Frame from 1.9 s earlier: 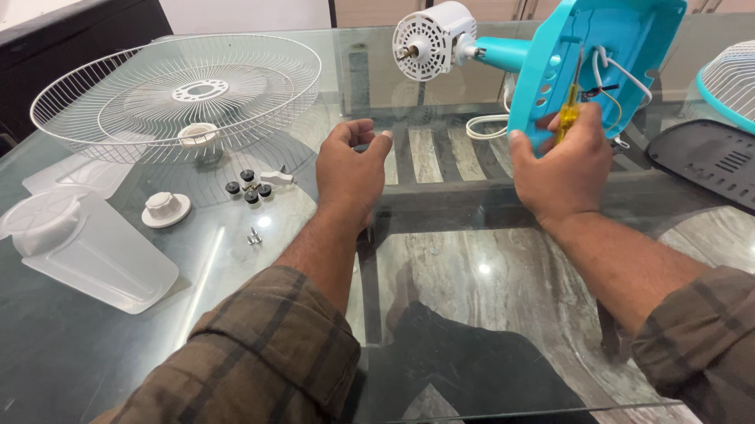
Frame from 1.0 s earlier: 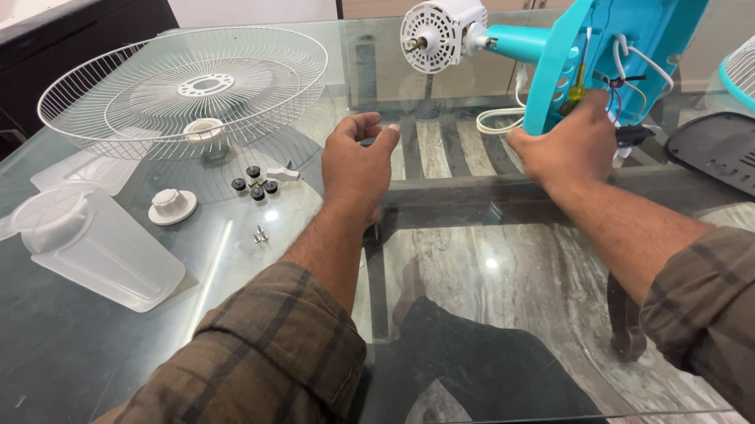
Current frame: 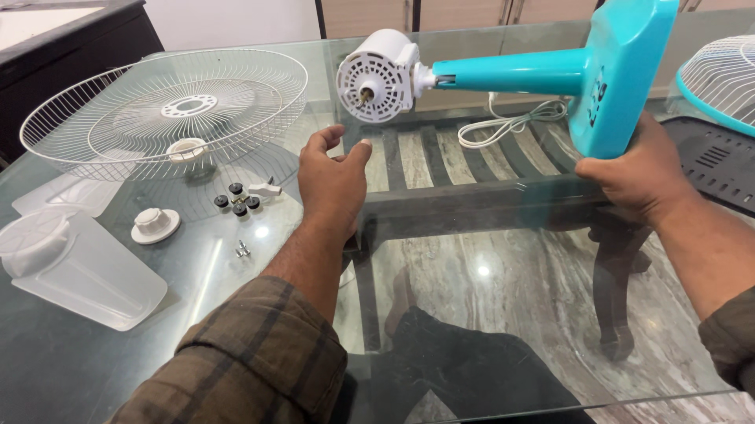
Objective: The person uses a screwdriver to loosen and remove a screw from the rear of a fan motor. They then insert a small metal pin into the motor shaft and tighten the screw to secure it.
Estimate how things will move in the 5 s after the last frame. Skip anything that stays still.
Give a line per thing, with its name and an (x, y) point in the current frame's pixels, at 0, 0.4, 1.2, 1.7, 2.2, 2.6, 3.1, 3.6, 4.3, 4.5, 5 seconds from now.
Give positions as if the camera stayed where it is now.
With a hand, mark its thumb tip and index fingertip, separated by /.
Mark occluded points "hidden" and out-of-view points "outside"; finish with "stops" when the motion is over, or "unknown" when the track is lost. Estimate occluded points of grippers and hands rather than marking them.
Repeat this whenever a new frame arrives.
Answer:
teal table fan body with white motor: (537, 73) (537, 74) (545, 78) (545, 78) (545, 78) (554, 81) (555, 85) (542, 90) stops
yellow-handled screwdriver: (616, 106) (665, 103) (467, 160) (473, 165) (474, 189) (471, 184) (473, 169) (477, 164) (468, 152) (441, 140) (444, 124)
left hand: (366, 144)/(342, 128) (366, 143)/(345, 129) (372, 141)/(352, 131) (382, 144)/(375, 143) (368, 137)/(372, 147) (351, 115)/(360, 127) (391, 145)/(401, 160) (393, 175)/(389, 187) (385, 190)/(376, 192) (386, 190)/(375, 191) (393, 194)/(344, 130)
right hand: (578, 166)/(596, 121) (591, 135)/(649, 112) (460, 172)/(486, 172) (463, 179)/(483, 177) (468, 202)/(489, 200) (464, 196)/(486, 197) (462, 179)/(484, 180) (469, 175)/(486, 174) (446, 156)/(454, 183) (423, 148)/(421, 171) (429, 147)/(434, 166)

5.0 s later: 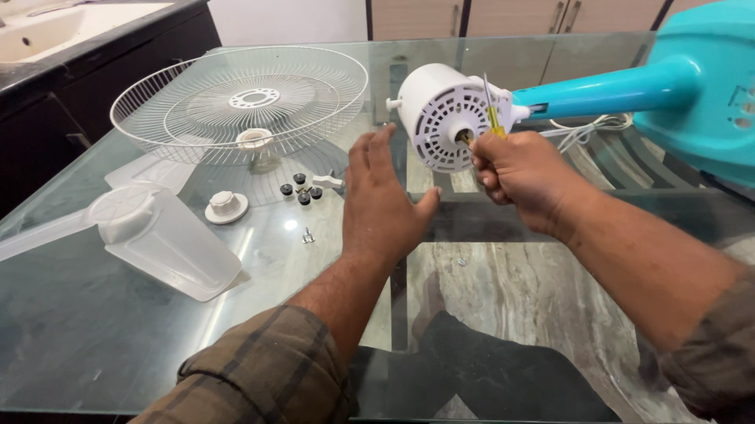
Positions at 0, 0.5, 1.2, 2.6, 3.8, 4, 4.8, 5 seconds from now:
teal table fan body with white motor: (613, 92) (611, 94) (609, 99) (609, 104) (602, 110) stops
yellow-handled screwdriver: (494, 121) (498, 68) (578, 130) (524, 148) (486, 188) (477, 200) (415, 223) (380, 211)
left hand: (434, 193)/(388, 124) (447, 188)/(378, 104) (428, 189)/(367, 121) (418, 186)/(368, 130) (373, 170)/(352, 132) (308, 174)/(307, 151) (291, 184)/(297, 176) (292, 190)/(304, 179)
right hand: (476, 146)/(480, 167) (477, 94)/(478, 118) (553, 119)/(540, 140) (490, 174)/(503, 169) (464, 198)/(498, 218) (465, 210)/(495, 219) (405, 236)/(434, 237) (369, 224)/(393, 222)

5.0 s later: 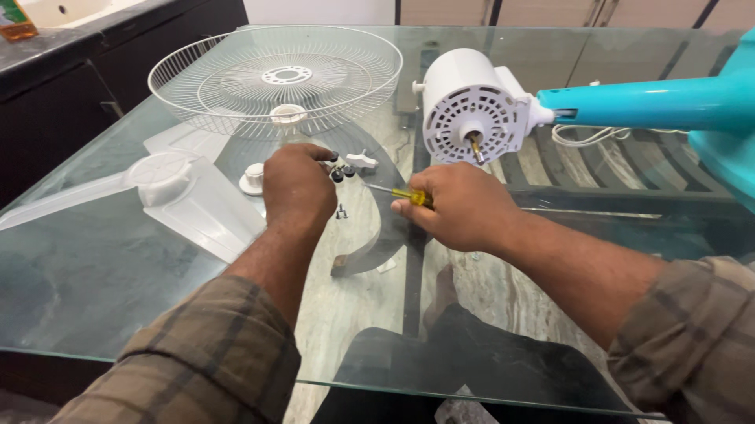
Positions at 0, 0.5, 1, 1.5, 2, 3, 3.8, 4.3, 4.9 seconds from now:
yellow-handled screwdriver: (408, 194) (410, 199) (412, 201) (412, 200) (423, 205) (543, 144) (539, 155) (536, 155) (548, 142)
small metal screw: hidden hidden hidden hidden hidden hidden (492, 167) (493, 167) (509, 147)
left hand: (321, 168)/(332, 158) (324, 170)/(334, 157) (324, 179)/(332, 168) (323, 162)/(324, 163) (323, 163)/(322, 160) (379, 116)/(374, 117) (489, 166)/(489, 158) (488, 164)/(480, 148) (429, 158)/(398, 132)
right hand: (397, 207)/(420, 206) (398, 211)/(427, 213) (397, 212)/(428, 217) (398, 212)/(431, 219) (406, 219)/(438, 224) (509, 157)/(505, 164) (507, 164)/(494, 167) (503, 164)/(493, 168) (512, 152)/(510, 154)

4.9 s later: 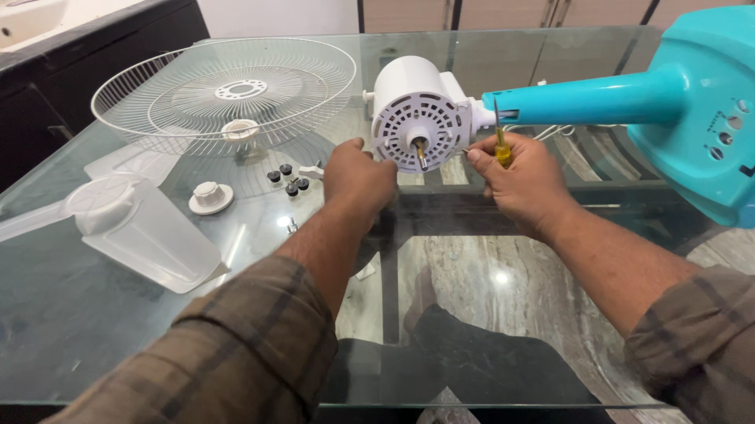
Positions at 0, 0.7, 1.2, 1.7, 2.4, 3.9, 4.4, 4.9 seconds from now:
teal table fan body with white motor: (595, 99) (591, 102) (599, 106) (604, 110) (613, 110) (618, 107) (618, 103) (611, 105)
yellow-handled screwdriver: (501, 144) (512, 142) (504, 146) (479, 155) (500, 140) (497, 139) (501, 138) (506, 138)
small metal screw: (466, 151) (472, 146) (465, 142) (445, 142) (456, 138) hidden hidden (466, 136)
left hand: (390, 166)/(358, 142) (437, 168)/(387, 145) (439, 147)/(365, 125) (439, 144)/(364, 115) (459, 162)/(368, 123) (462, 176)/(387, 136) (458, 178)/(390, 134) (458, 182)/(382, 118)
right hand: (469, 155)/(468, 157) (478, 147)/(473, 148) (471, 146)/(470, 146) (449, 149)/(460, 148) (459, 144)/(457, 154) (463, 137)/(460, 152) (473, 138)/(463, 150) (476, 138)/(464, 147)

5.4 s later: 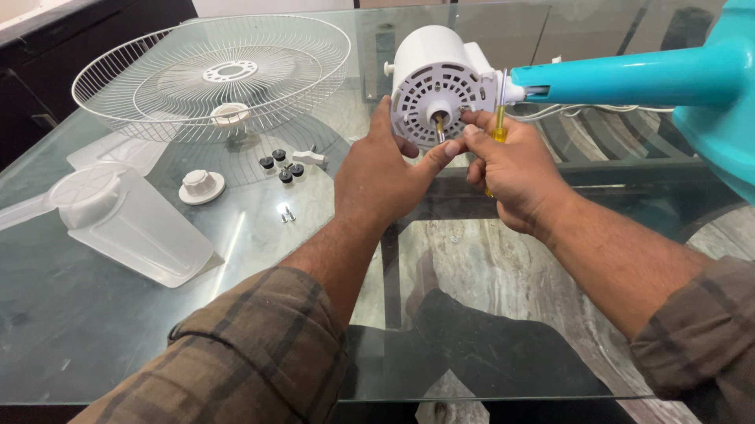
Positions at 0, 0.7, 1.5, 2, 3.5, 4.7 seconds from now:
yellow-handled screwdriver: (499, 127) (486, 173) (469, 171) (472, 170) (468, 168) (476, 167)
left hand: (457, 151)/(381, 102) (479, 202)/(456, 174) (484, 220)/(463, 157) (490, 217)/(461, 160) (481, 205)/(466, 158) (440, 156)/(426, 134)
right hand: (468, 128)/(458, 119) (476, 144)/(468, 149) (467, 137)/(447, 161) (471, 134)/(450, 162) (474, 137)/(459, 151) (468, 150)/(467, 150)

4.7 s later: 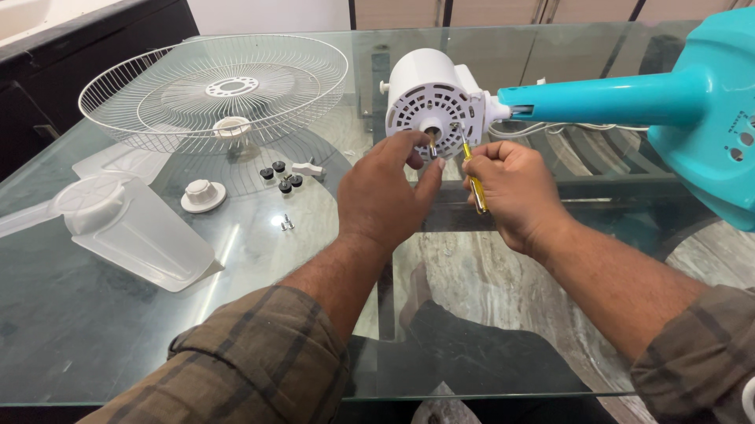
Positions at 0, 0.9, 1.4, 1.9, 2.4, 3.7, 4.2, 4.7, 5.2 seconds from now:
yellow-handled screwdriver: (473, 177) (476, 174) (514, 175) (486, 165) (482, 166) (488, 171) (473, 188) (471, 184) (471, 183)
left hand: (439, 166)/(426, 145) (436, 166)/(427, 147) (439, 165)/(431, 148) (439, 164)/(432, 146) (440, 165)/(432, 145) (478, 206)/(445, 174) (479, 226)/(457, 187) (481, 226)/(452, 196) (479, 223)/(455, 183)
right hand: (465, 161)/(465, 161) (474, 159)/(465, 161) (493, 133)/(490, 147) (463, 144)/(454, 129) (458, 150)/(451, 129) (470, 144)/(471, 152) (461, 154)/(455, 165) (460, 147)/(456, 162) (459, 148)/(459, 161)

